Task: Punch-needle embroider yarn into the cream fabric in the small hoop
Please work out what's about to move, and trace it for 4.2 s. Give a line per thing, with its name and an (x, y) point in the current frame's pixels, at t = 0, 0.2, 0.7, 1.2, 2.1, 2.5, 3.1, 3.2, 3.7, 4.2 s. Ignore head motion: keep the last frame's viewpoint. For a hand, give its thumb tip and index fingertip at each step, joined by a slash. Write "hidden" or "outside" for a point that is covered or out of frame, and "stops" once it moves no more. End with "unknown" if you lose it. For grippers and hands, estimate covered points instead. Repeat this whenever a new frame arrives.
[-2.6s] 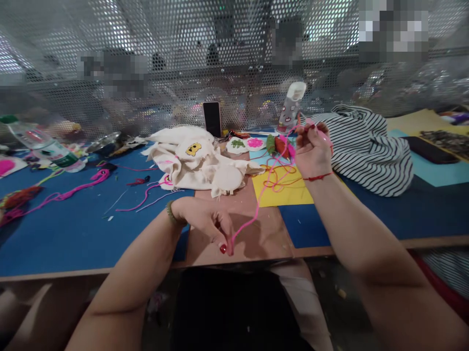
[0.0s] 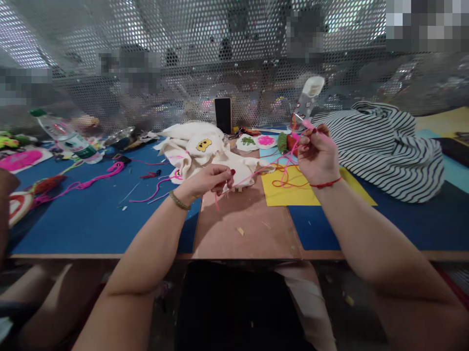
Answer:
pink punch needle: (309, 126) (312, 126) (310, 127) (312, 127) (308, 127) (295, 153) (269, 174) (271, 171) (271, 169) (265, 174)
pink yarn strand: (248, 178) (250, 178) (239, 189) (237, 193) (243, 235) (249, 228) stops
orange yarn strand: (286, 179) (285, 179) (286, 179) (286, 179) (286, 178) (279, 181) (293, 165) stops
left hand: (237, 174)/(229, 187) (241, 178)/(240, 184) (245, 186)/(248, 192) (247, 186)/(242, 192) (246, 238)/(229, 239) (262, 194)/(261, 196) (249, 174)/(249, 175) (250, 176)/(251, 175) (251, 177)/(255, 174) (249, 176)/(248, 177)
right hand: (308, 132)/(319, 132) (308, 132)/(320, 132) (305, 131)/(317, 132) (306, 132)/(319, 132) (305, 134)/(314, 132) (275, 156)/(282, 151) (256, 177)/(251, 177) (258, 175)/(254, 174) (257, 171)/(255, 168) (253, 176)/(249, 177)

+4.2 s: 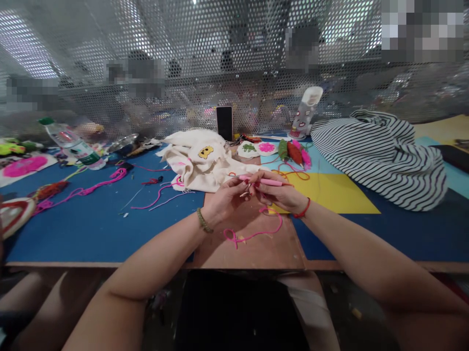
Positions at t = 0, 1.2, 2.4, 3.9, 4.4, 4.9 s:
pink punch needle: (267, 181) (271, 177) (261, 179) (242, 171) (242, 172) (244, 175)
orange yarn strand: (295, 173) (296, 173) (294, 172) (292, 174) (266, 181) (294, 173)
left hand: (251, 183)/(250, 184) (257, 184)/(259, 193) (250, 180)/(253, 182) (228, 165)/(225, 168) (230, 167)/(228, 168) (236, 169)/(231, 168)
right hand: (255, 184)/(252, 184) (264, 176)/(250, 174) (263, 178)/(250, 179) (244, 197)/(237, 187) (271, 160)/(269, 165) (255, 192)/(258, 194)

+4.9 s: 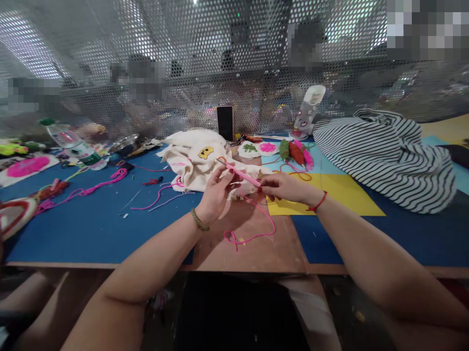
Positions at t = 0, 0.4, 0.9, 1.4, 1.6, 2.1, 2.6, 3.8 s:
pink punch needle: (244, 175) (246, 178) (247, 178) (287, 128) (285, 135) (260, 165) (260, 164) (242, 167)
orange yarn strand: (295, 174) (295, 174) (295, 174) (283, 177) (284, 176) (274, 186) (269, 181) (292, 173)
left hand: (236, 170)/(232, 169) (241, 174)/(238, 169) (240, 173)/(238, 172) (237, 173)/(241, 175) (240, 176)/(244, 174) (244, 187)/(247, 190) (220, 164)/(221, 186) (257, 199)/(255, 204)
right hand: (256, 193)/(259, 195) (255, 195)/(256, 197) (256, 193)/(254, 194) (292, 148)/(291, 151) (294, 151)/(294, 154) (273, 173)/(276, 177) (265, 173)/(269, 178) (252, 183)/(258, 188)

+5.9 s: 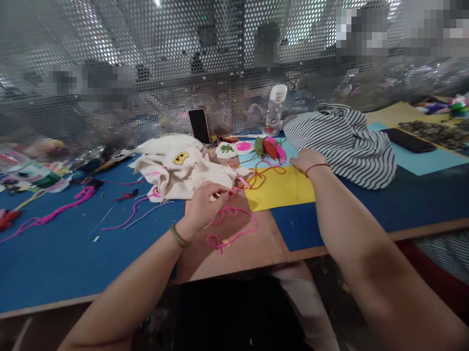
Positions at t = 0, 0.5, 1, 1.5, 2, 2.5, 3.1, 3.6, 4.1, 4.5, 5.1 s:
thin wire needle threader: hidden hidden (237, 200) (233, 200) (242, 220) (240, 220) (231, 225) (228, 230) (226, 226) (227, 226) (230, 224)
left hand: (231, 193)/(232, 196) (222, 183)/(223, 186) (218, 180)/(220, 179) (220, 181)/(224, 179) (234, 192)/(234, 197) (235, 192)/(234, 199) (242, 199)/(241, 204) (240, 199)/(239, 205) (234, 192)/(235, 195) (235, 194)/(235, 197) (239, 195)/(237, 199)
right hand: (292, 162)/(298, 159) (263, 159)/(263, 159) (232, 194)/(236, 191) (227, 201)/(232, 196) (238, 176)/(228, 172) (236, 183)/(231, 186) (235, 184)/(233, 189) (236, 186)/(237, 191) stops

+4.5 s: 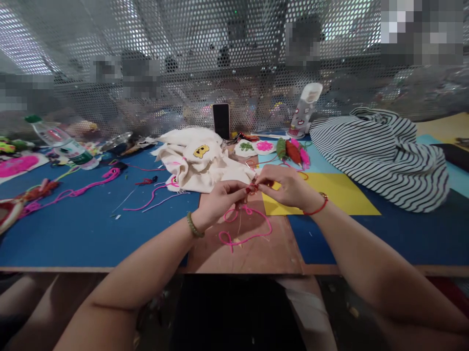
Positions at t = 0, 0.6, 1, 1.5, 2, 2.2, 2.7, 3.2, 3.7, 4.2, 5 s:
thin wire needle threader: (240, 224) (244, 222) (247, 223) (265, 221) (268, 225) (261, 222) (241, 212) (238, 212) hidden hidden hidden
left hand: (253, 192)/(253, 196) (258, 194)/(255, 199) (253, 188)/(246, 197) (251, 186)/(245, 185) (249, 183)/(244, 185) (247, 183)/(243, 184) (243, 180)/(239, 183) (248, 183)/(243, 185) (250, 185)/(248, 187) (250, 185)/(249, 186) (250, 188)/(248, 190)
right hand: (256, 186)/(256, 191) (255, 185)/(254, 190) (252, 187)/(249, 191) (251, 186)/(250, 192) (248, 191)/(251, 194) (248, 192)/(252, 198) (248, 184)/(248, 187) (242, 187)/(245, 193) (244, 192)/(251, 192) (246, 188)/(254, 187) (248, 189)/(255, 190)

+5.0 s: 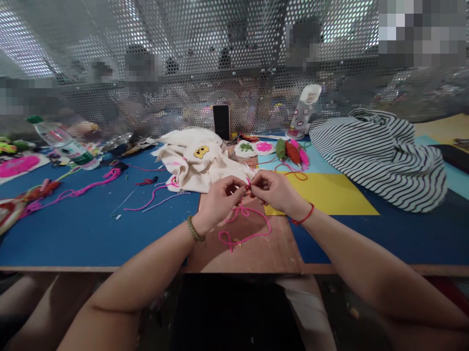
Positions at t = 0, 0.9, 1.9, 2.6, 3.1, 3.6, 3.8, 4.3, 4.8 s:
thin wire needle threader: hidden hidden hidden hidden hidden (273, 239) (274, 241) (266, 236) (260, 223)
left hand: (249, 188)/(247, 191) (252, 189)/(247, 188) (243, 180)/(240, 183) (243, 180)/(238, 181) (245, 182)/(239, 182) (249, 184)/(242, 185) (250, 185)/(244, 186) (251, 182)/(244, 187) (245, 176)/(240, 182)
right hand: (248, 189)/(254, 190) (252, 192)/(253, 194) (242, 192)/(248, 194) (241, 188)/(248, 191) (242, 188)/(248, 188) (247, 191)/(249, 191) (249, 190)/(250, 190) (244, 192)/(249, 190) (240, 191)/(246, 196)

